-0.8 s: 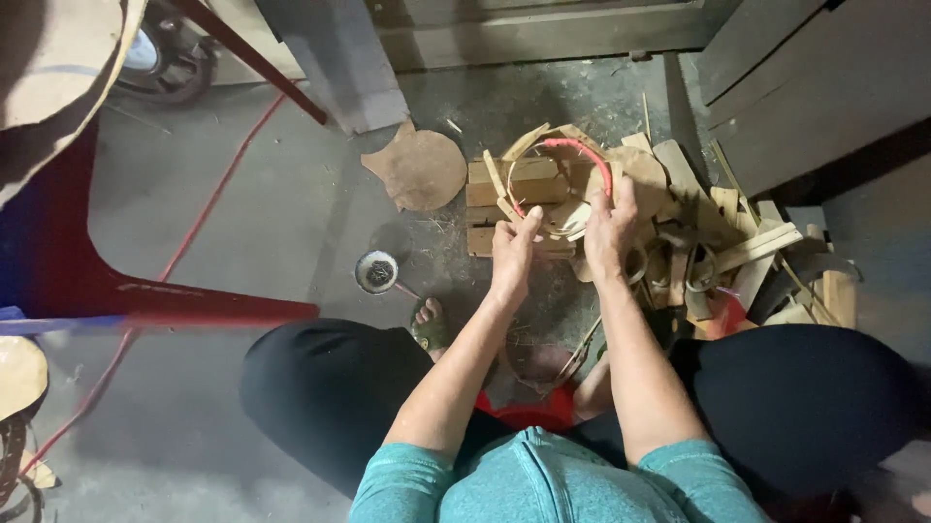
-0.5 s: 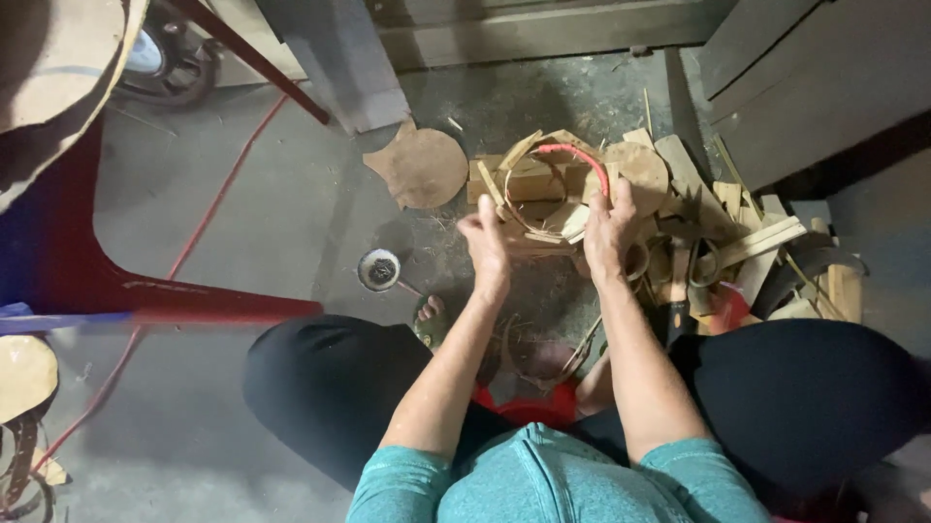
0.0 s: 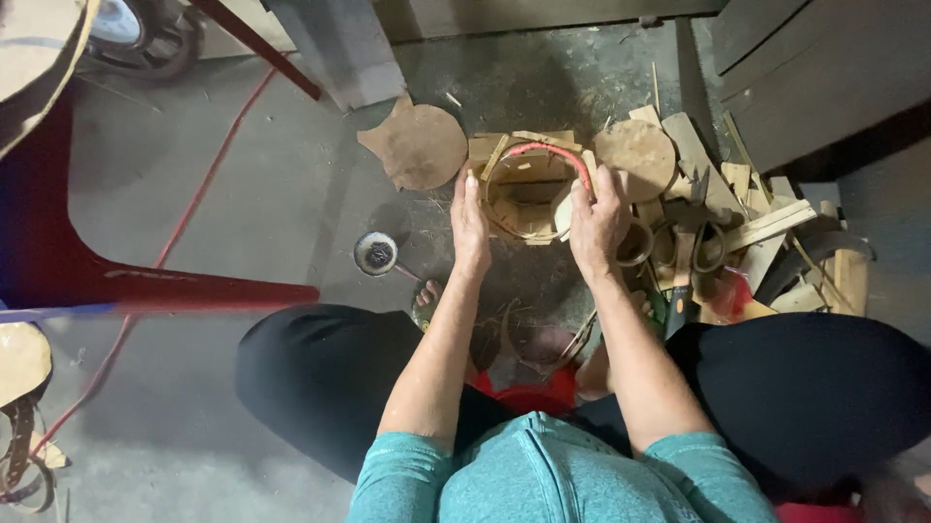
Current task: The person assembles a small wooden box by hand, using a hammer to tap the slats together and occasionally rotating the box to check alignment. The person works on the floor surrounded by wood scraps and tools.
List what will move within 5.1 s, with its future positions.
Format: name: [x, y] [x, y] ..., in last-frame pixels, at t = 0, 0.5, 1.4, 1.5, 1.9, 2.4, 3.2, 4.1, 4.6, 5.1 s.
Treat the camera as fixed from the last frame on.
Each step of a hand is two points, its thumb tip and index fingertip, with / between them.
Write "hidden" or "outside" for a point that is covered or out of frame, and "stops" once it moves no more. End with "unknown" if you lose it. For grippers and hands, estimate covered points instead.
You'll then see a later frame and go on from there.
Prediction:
wooden slat box with red-wrapped hoop: [534, 187] [537, 185] [536, 173] [536, 173] [531, 158] [520, 138] [519, 142] [523, 153] [525, 150] [530, 151]
left hand: [469, 178]/[469, 156] [479, 178]/[483, 161] [496, 215]/[497, 215] [498, 218]/[501, 216] [504, 213]/[502, 203] [502, 196]/[504, 189] [500, 195]/[505, 203] [506, 206]/[494, 193] [507, 211]/[493, 200] [514, 220]/[496, 210]
right hand: [584, 183]/[590, 164] [583, 180]/[593, 156] [549, 184]/[539, 161] [547, 185]/[538, 163] [596, 161]/[615, 130] [553, 212]/[574, 188] [556, 212]/[560, 210] [569, 222]/[571, 206] [684, 251]/[706, 245] [676, 261]/[706, 258]

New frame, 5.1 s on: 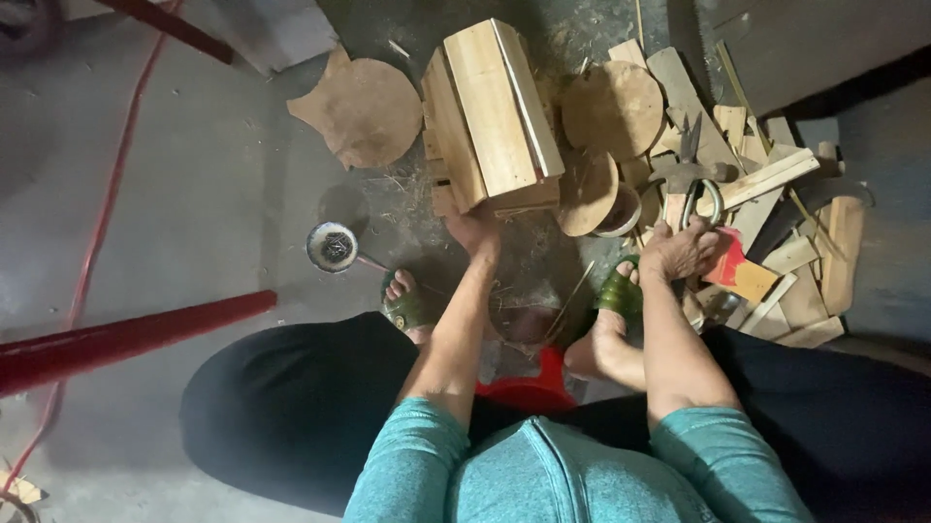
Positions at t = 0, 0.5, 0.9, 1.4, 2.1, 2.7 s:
hammer with wooden handle: [675, 214] [674, 214] [673, 212] [684, 206] [585, 282] [549, 247]
right hand: [660, 225]/[692, 221] [653, 223]/[686, 212] [661, 220]/[691, 213] [672, 214]/[689, 199] [579, 254]/[569, 262] [529, 241]/[535, 245]

